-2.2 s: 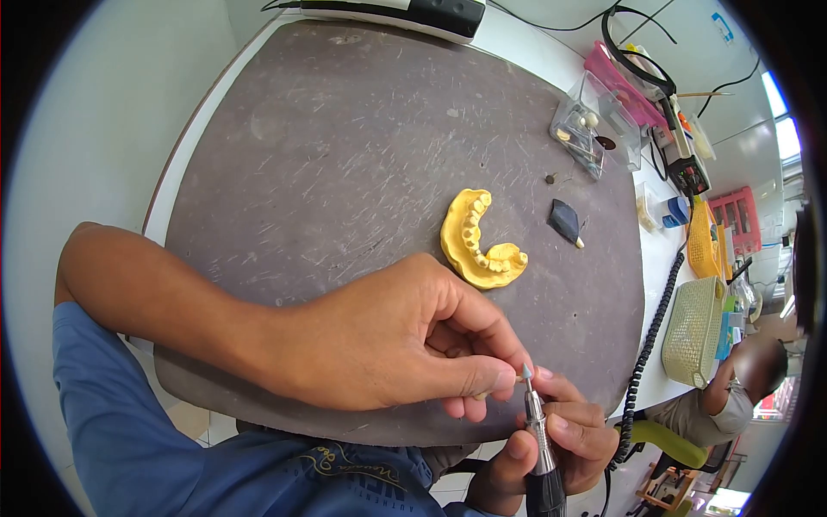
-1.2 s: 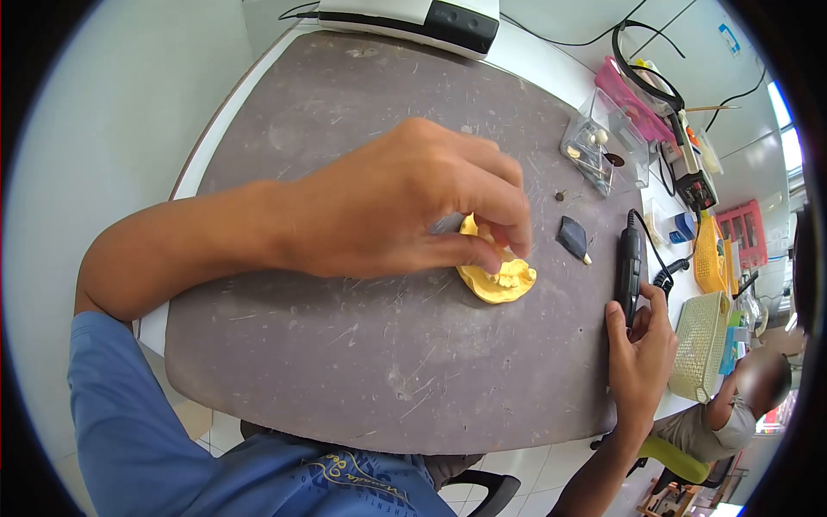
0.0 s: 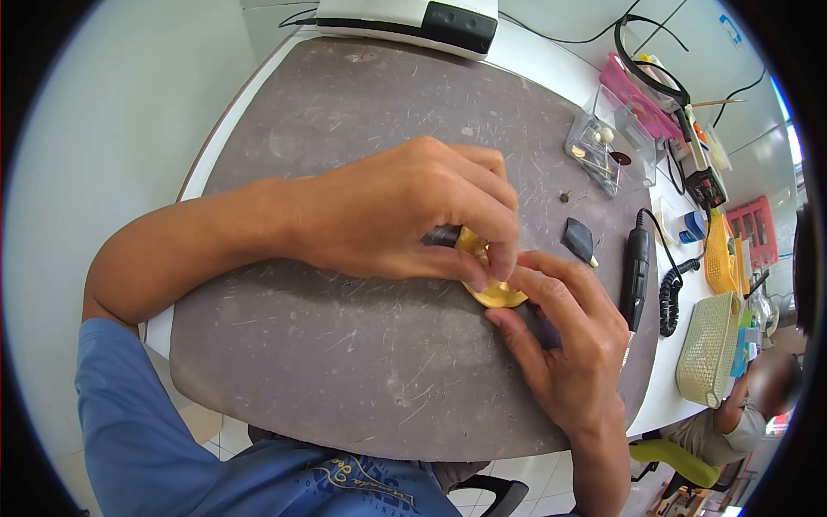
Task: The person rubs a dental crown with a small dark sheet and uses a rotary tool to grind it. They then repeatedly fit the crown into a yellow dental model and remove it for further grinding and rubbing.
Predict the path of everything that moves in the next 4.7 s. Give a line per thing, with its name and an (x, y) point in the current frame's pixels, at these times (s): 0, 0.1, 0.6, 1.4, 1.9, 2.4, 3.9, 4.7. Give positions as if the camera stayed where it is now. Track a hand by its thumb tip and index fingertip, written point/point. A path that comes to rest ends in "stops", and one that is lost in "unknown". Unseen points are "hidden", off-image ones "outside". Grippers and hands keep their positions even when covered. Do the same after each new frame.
yellow dental model: (491, 279) (492, 277) (502, 280) (514, 254) (517, 254) (517, 275) (516, 277) (507, 280)
small dark sheet: (578, 239) (578, 239) (578, 239) (577, 239) (573, 236) (591, 242) (594, 276) (547, 291)
ivory dental crown: (498, 284) (498, 282) (511, 276) (539, 252) (543, 249) (533, 278) (516, 272) (516, 273)
left hand: (473, 294)/(492, 278) (476, 293)/(493, 276) (491, 282)/(495, 269) (489, 283)/(533, 242) (495, 278)/(533, 243) (482, 286)/(520, 271) (494, 278)/(505, 263) (498, 278)/(510, 262)
right hand: (495, 315)/(514, 276) (498, 315)/(515, 275) (510, 317)/(527, 272) (594, 240)/(596, 211) (585, 244)/(595, 227) (595, 248)/(608, 237) (592, 291)/(590, 264) (571, 284)/(573, 278)

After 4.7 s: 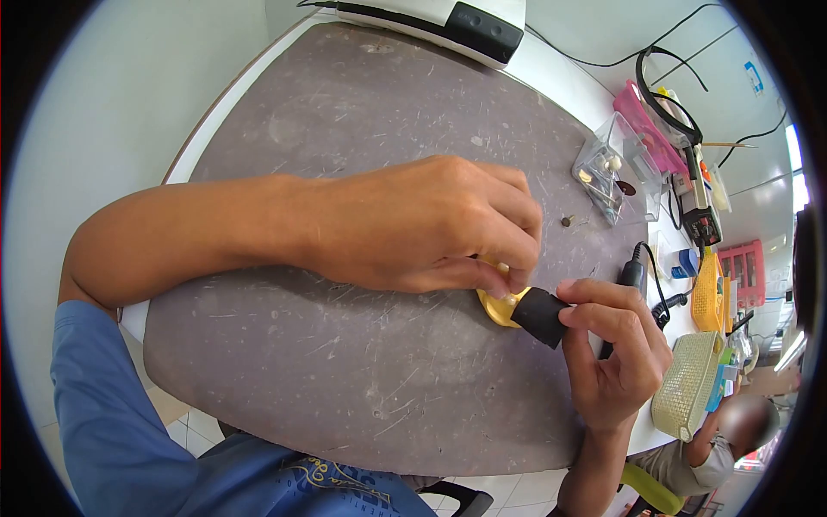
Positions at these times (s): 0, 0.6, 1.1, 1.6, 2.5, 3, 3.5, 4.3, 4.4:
yellow dental model: (501, 302) (497, 301) (498, 301) (496, 299) (493, 299) (493, 298) (495, 298) (502, 283) (504, 286)
small dark sheet: (540, 317) (535, 319) (534, 319) (529, 319) (530, 319) (529, 318) (529, 315) (596, 286) (596, 287)
left hand: (493, 299)/(508, 285) (493, 299)/(508, 285) (490, 298)/(506, 287) (491, 299)/(505, 288) (487, 299)/(504, 290) (487, 299)/(500, 290) (487, 302)/(503, 290) (503, 314)/(543, 238) (501, 316)/(545, 244)
right hand: (564, 312)/(569, 308) (559, 318)/(561, 310) (558, 318)/(560, 311) (556, 318)/(556, 310) (547, 320)/(539, 294) (543, 315)/(540, 296) (542, 312)/(544, 297) (602, 299)/(612, 275) (603, 301)/(612, 276)

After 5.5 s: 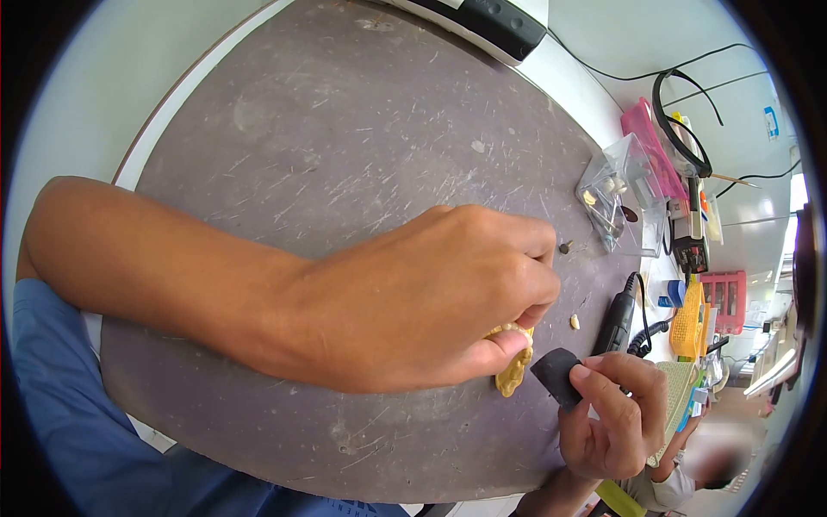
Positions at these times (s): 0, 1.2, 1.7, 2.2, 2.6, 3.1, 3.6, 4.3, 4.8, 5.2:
yellow dental model: (513, 362) (508, 381) (510, 384) (508, 381) (516, 371) (497, 348) (497, 355) (502, 334) stops
black and silver rotary tool: (615, 328) (615, 328) (615, 328) (615, 328) (615, 328) (615, 328) (615, 328) (615, 328) (601, 357) (617, 500)
small dark sheet: (557, 376) (540, 372) (547, 369) (544, 366) (569, 339) hidden hidden hidden (568, 339) (568, 339)
ivory dental crown: hidden hidden hidden hidden hidden hidden hidden (558, 374) (511, 447) (499, 454)
left hand: (509, 334)/(509, 319) (512, 330)/(506, 316) (512, 335)/(515, 320) (508, 338)/(514, 321) (503, 348)/(523, 320) (467, 372)/(548, 291) (471, 376)/(543, 296) (529, 386)/(555, 365) (485, 471)/(514, 443) (485, 467)/(503, 449)
right hand: (567, 383)/(579, 369) (551, 384)/(554, 363) (551, 376)/(557, 346) (547, 367)/(546, 338) (583, 354)/(584, 320) (513, 344)/(537, 324) (522, 342)/(537, 329) (550, 374)/(554, 352) (575, 374)/(589, 412) (600, 489)/(592, 454)

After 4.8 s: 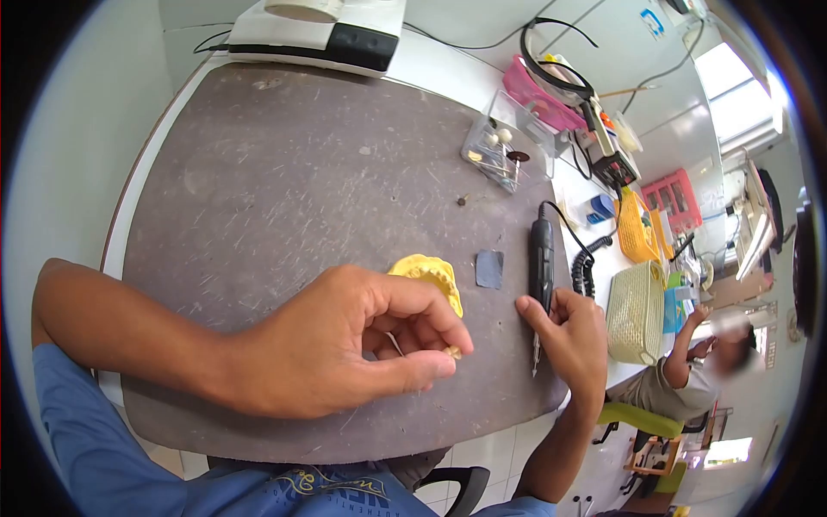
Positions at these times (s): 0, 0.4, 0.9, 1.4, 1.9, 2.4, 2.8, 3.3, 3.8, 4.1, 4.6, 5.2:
black and silver rotary tool: (541, 279) (601, 387) (498, 456) (477, 454) (474, 453) (472, 453) (474, 448) (489, 455) (471, 458) stops
ivory dental crown: (454, 353) (453, 367) (452, 375) (456, 374) (455, 375) (455, 372) (456, 370) (453, 370) (449, 375) stops
left hand: (438, 378)/(459, 352) (443, 379)/(458, 365) (442, 386)/(456, 378) stops
right hand: (521, 301)/(553, 331) (571, 377)/(557, 355) (444, 422)/(513, 408) (435, 433)/(490, 418) (433, 433)/(490, 418) (438, 432)/(494, 420) (439, 427)/(495, 415) (463, 437)/(510, 415) (433, 442)/(478, 417) stops

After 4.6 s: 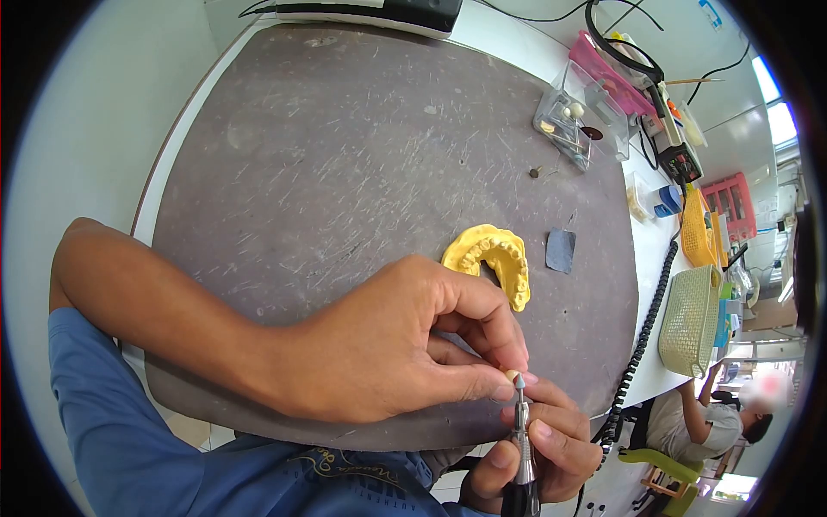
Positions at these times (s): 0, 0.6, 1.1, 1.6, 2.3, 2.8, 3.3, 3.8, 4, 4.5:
yellow dental model: (490, 253) (490, 253) (490, 253) (490, 253) (490, 253) (490, 253) (491, 269) (491, 269) (479, 257) (481, 170)
black and silver rotary tool: (522, 473) (521, 473) (534, 475) (647, 315) (617, 192) stops
ivory dental crown: (512, 376) (509, 376) (510, 370) (511, 306) (504, 210) hidden hidden hidden hidden hidden
left hand: (497, 391)/(505, 377) (498, 392)/(513, 376) (502, 394)/(515, 376) (501, 384)/(518, 356) (506, 217)/(496, 180) (521, 210)/(478, 160) (449, 324)/(507, 247) (448, 322)/(517, 247) (451, 313)/(519, 238) (505, 258)/(506, 159)
right hand: (479, 449)/(533, 424) (481, 452)/(533, 424) (498, 454)/(546, 422) (621, 329)/(616, 333) (565, 240)/(582, 194) (536, 239)/(539, 212) (621, 198)/(615, 180) (613, 183)/(623, 168) (616, 188)/(626, 182) (590, 216)/(590, 205)

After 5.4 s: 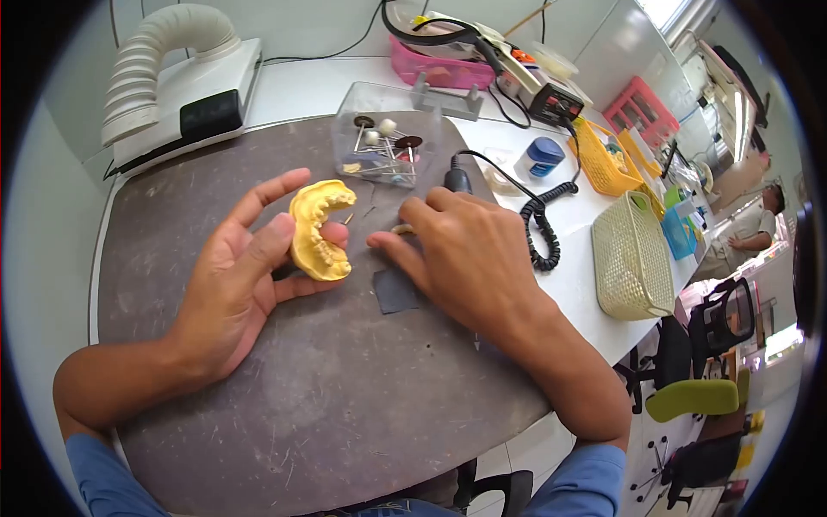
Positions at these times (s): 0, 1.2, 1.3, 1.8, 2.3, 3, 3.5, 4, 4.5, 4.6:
yellow dental model: (314, 229) (320, 244) (320, 245) (317, 241) (319, 242) (330, 258) stops
ivory dental crown: (402, 229) (382, 221) (371, 231) (362, 243) (359, 247) (359, 249) (362, 255) stops
left hand: (288, 203)/(311, 178) (334, 287)/(329, 184) (335, 289)/(330, 187) (335, 291)/(329, 186) (335, 293)/(329, 188) (320, 262)/(338, 205) (321, 263)/(342, 211) stops
right hand: (384, 239)/(415, 227) (389, 236)/(389, 218) (374, 244)/(372, 231) (366, 264)/(360, 248) (362, 270)/(358, 252) (370, 249)/(369, 229) (368, 262)/(370, 231) stops

